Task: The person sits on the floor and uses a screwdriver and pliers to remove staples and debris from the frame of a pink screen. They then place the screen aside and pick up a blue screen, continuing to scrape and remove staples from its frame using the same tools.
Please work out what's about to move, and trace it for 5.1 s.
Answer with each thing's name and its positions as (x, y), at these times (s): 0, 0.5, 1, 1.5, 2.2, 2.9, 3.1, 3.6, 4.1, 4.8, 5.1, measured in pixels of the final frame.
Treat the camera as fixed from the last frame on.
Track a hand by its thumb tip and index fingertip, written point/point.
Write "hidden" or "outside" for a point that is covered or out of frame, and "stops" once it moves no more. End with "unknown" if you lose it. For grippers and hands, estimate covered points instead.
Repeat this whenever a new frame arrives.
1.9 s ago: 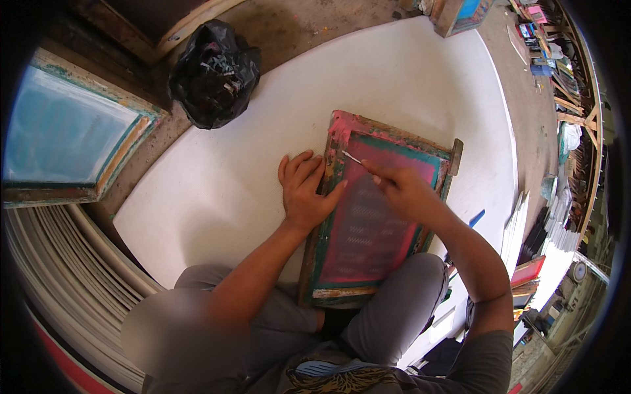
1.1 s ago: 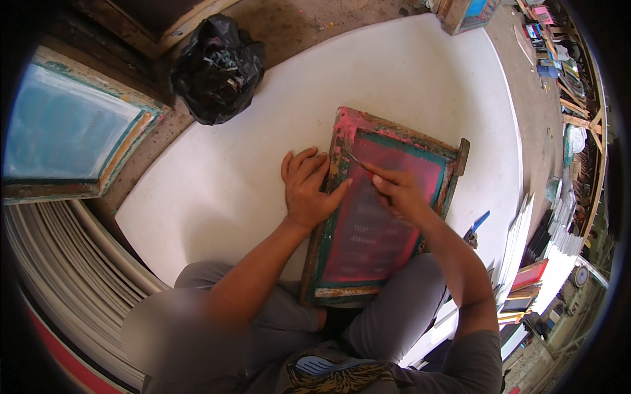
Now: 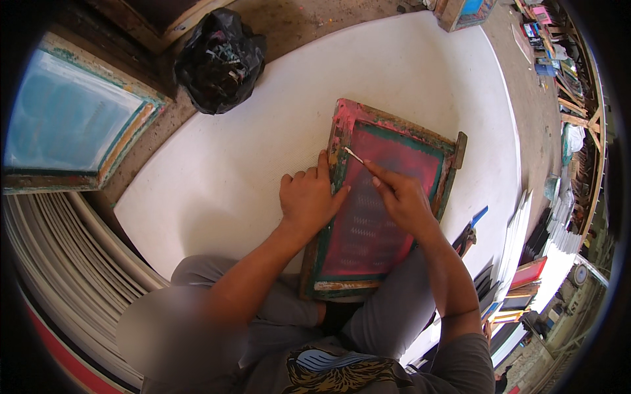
red-handled screwdriver: (371, 169) (369, 168) (372, 167) (371, 167) (368, 172) (350, 186) (342, 187) (313, 196) (356, 192) (372, 204) (372, 204)
black pliers: (461, 240) (461, 240) (461, 240) (461, 240) (461, 240) (461, 240) (461, 240) (461, 240) (461, 240) (461, 240) (456, 225)
left hand: (345, 191)/(320, 152) (340, 192)/(321, 157) (340, 188)/(324, 155) (339, 189)/(322, 157) (342, 188)/(323, 156) (314, 143)/(331, 156) (314, 145)/(326, 155) (254, 85)/(245, 90) (258, 109)/(251, 93) (442, 224)/(434, 207) (439, 220)/(431, 205)
right hand: (378, 181)/(369, 160) (377, 186)/(368, 165) (377, 177)/(366, 158) (375, 174)/(363, 165) (375, 183)/(366, 166) (357, 196)/(350, 172) (346, 193)/(339, 172) (310, 187)/(308, 160) (338, 182)/(344, 177) (450, 217)/(456, 217) (444, 224)/(450, 224)

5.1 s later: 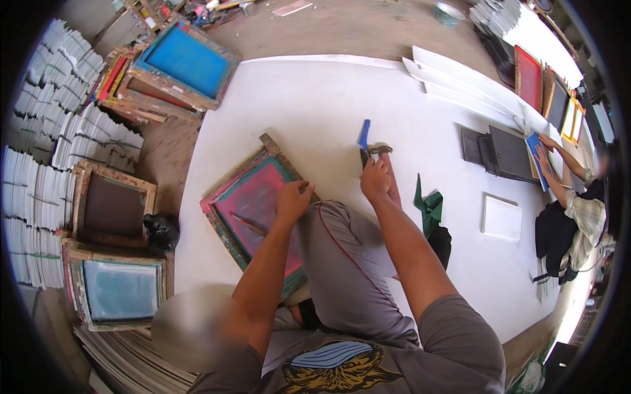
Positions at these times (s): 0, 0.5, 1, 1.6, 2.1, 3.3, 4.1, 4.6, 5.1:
black pliers: (366, 161) (354, 167) (241, 211) (229, 218) (225, 216) (223, 215) (179, 233) (223, 219) (224, 216)
left hand: (313, 184)/(306, 182) (259, 216)/(255, 212) (239, 233)/(225, 226) (238, 234)/(225, 227) (237, 234)/(225, 227) (239, 233)/(226, 225) (242, 233)/(232, 226) (240, 235)/(225, 226) (239, 234)/(226, 226)
right hand: (367, 171)/(373, 164) (353, 168)/(359, 169) (248, 207)/(249, 212) (236, 215)/(241, 220) (233, 212)/(237, 219) (233, 224)/(238, 222) (186, 230)/(193, 239) (230, 214)/(234, 224) (232, 209)/(232, 222)

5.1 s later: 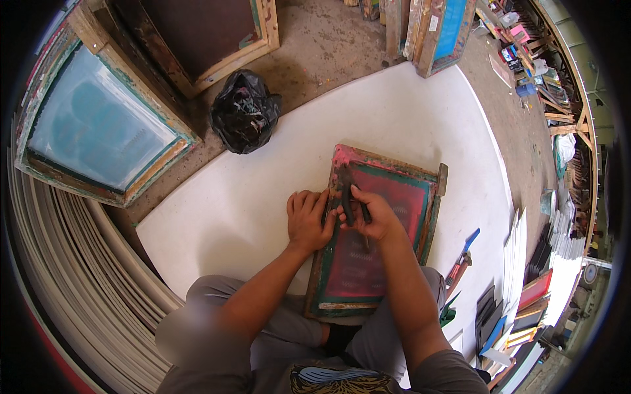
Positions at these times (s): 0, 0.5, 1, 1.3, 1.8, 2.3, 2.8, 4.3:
black pliers: (348, 189) (356, 188) (353, 188) (353, 187) (363, 189) (271, 139) (325, 158) (354, 200)
right hand: (354, 185)/(337, 194) (352, 206)/(354, 205) (352, 203)/(360, 205) (352, 200)/(360, 200) (360, 204)/(365, 205) (262, 145)/(272, 155) (323, 156)/(315, 164) (353, 201)/(348, 209)

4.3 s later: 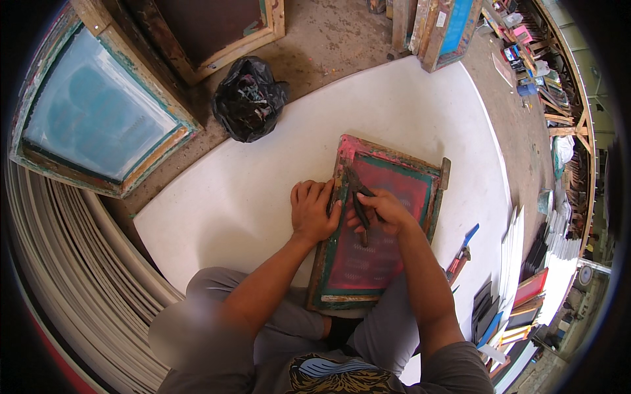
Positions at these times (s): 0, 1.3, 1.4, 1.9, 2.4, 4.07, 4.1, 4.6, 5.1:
black pliers: (358, 192) (358, 188) (360, 189) (336, 192) (277, 150) (275, 167) (274, 167) (297, 178) (289, 169)
left hand: (338, 203)/(331, 181) (341, 205)/(330, 181) (342, 205)/(332, 180) (338, 180)/(336, 184) (253, 108)/(267, 114) (271, 145)/(277, 157) (271, 145)/(276, 157) (304, 163)/(302, 175) (292, 151)/(292, 163)
right hand: (358, 192)/(352, 201) (355, 198)/(361, 198) (355, 197)/(362, 196) (336, 206)/(343, 201) (269, 154)/(271, 166) (270, 109)/(269, 104) (271, 109)/(271, 103) (348, 157)/(353, 162) (340, 147)/(342, 147)

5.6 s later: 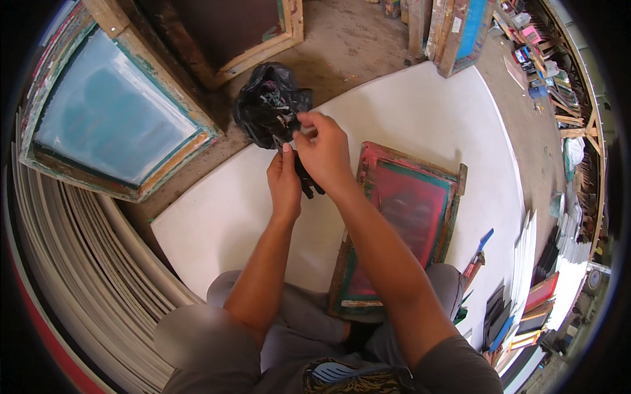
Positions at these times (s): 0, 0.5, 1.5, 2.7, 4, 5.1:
black pliers: (302, 171) (353, 182) (395, 152) (399, 158) (355, 152) (398, 159)
left hand: (287, 142)/(303, 155) (351, 172)/(360, 181) (361, 184)/(355, 190) (361, 185)/(355, 192) (315, 146)/(328, 142) (334, 155)/(341, 158)
right hand: (297, 134)/(304, 117) (348, 202)/(343, 191) (407, 149)/(408, 147) (409, 165)/(402, 158) (350, 166)/(356, 160) (392, 159)/(389, 168)

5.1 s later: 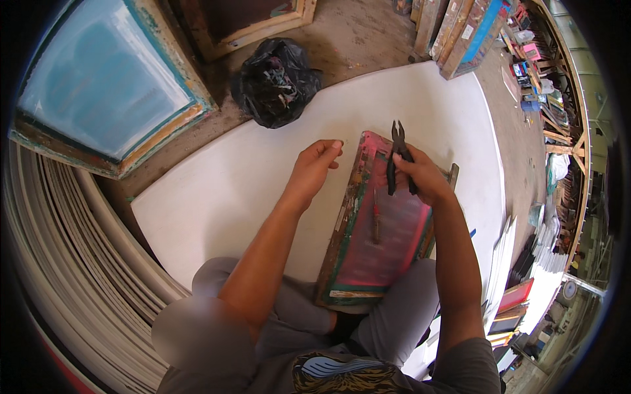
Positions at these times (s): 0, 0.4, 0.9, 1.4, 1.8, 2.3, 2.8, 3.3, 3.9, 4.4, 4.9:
red-handled screwdriver: (376, 216) (376, 216) (376, 216) (376, 216) (376, 211) (396, 174) (392, 173) (384, 163) (387, 168) stops
black pliers: (399, 153) (393, 160) (381, 182) (390, 186) (391, 191) hidden hidden hidden hidden hidden hidden
left hand: (338, 142)/(342, 146) (336, 147)/(336, 152) (356, 177)/(355, 164) (355, 187)/(355, 169) (356, 194)/(354, 169) (357, 200)/(357, 164) stops
right hand: (394, 152)/(388, 161) (406, 174)/(405, 162) (388, 193)/(390, 184) (384, 193)/(398, 189) (366, 215)/(380, 211) (390, 177)/(392, 162) (389, 173)/(387, 160) (384, 180)/(385, 161) (384, 174)/(386, 168) (387, 172)/(388, 161) (388, 167)/(385, 162)

